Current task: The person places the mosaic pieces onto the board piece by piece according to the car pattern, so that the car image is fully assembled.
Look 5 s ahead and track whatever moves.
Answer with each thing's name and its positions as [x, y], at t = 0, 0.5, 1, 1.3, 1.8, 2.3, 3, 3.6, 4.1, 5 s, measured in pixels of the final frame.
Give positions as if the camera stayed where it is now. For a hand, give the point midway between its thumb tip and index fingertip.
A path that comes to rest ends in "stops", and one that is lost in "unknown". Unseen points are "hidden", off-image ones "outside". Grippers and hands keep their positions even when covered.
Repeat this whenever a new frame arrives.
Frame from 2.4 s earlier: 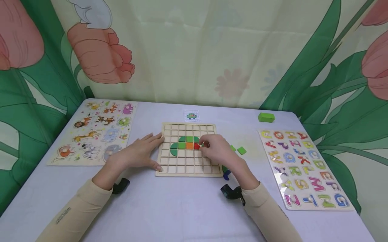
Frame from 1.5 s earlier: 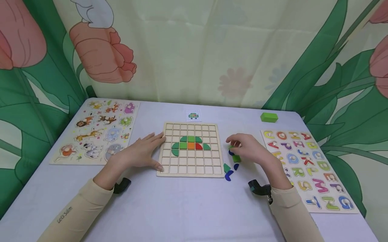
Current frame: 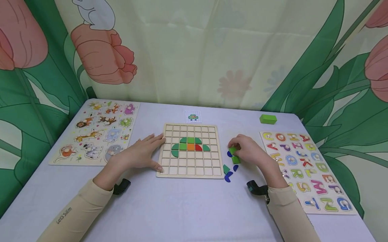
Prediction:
light green square tile: [233, 150] [233, 151] [227, 149] [222, 146] [211, 147] [200, 150] [185, 153] stops
right hand: [234, 150] [234, 151] [229, 147] [224, 145] [213, 146] [201, 149] [187, 150] [185, 153] [185, 154] [194, 154]

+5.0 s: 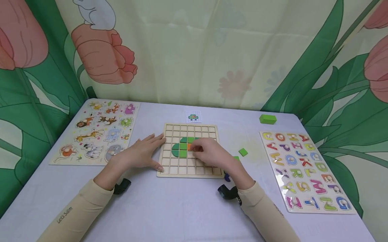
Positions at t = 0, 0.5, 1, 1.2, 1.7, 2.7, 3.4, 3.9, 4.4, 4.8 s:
light green square tile: [243, 152] [243, 152] [243, 152] [243, 152] [243, 152] [242, 151] [236, 149] [232, 147] [225, 146] [214, 148]
right hand: [194, 153] [204, 150] [220, 145] [227, 146] [241, 148] [243, 152] [239, 152] [233, 149] [226, 148] [215, 151]

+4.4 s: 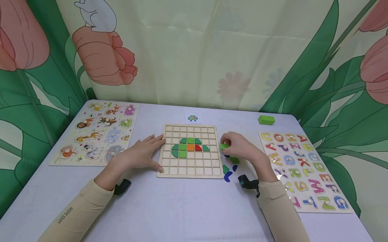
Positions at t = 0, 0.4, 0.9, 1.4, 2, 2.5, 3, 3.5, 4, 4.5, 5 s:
light green square tile: [224, 147] [213, 148] [201, 153] [193, 154] stops
right hand: [225, 149] [215, 151] [202, 155] [195, 156] [192, 155] [193, 155] [193, 154] [196, 153] [209, 151] [226, 154] [234, 158]

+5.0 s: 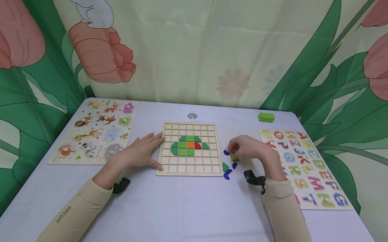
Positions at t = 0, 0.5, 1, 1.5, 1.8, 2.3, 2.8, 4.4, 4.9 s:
light green square tile: [235, 158] [234, 158] [233, 155] [232, 152] [232, 152] [227, 149] [218, 147] [199, 152] [198, 152]
right hand: [234, 157] [235, 159] [234, 156] [235, 155] [236, 155] [231, 151] [221, 149] [199, 153] [199, 153]

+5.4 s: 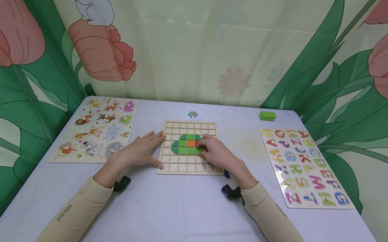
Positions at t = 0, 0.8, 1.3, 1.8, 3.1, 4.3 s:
right hand: [200, 152] [211, 144] [221, 148] [225, 160] [226, 164] [230, 166]

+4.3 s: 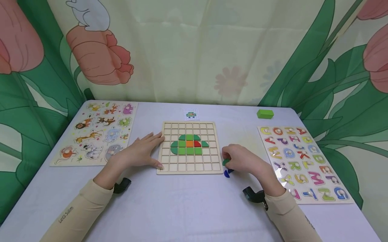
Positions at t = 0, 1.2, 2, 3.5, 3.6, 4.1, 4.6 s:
dark green quarter-circle tile: [226, 162] [227, 161] [228, 161] [224, 161] [224, 161] [218, 155] [207, 151]
right hand: [228, 164] [228, 164] [229, 165] [229, 161] [228, 160] [221, 155] [212, 151]

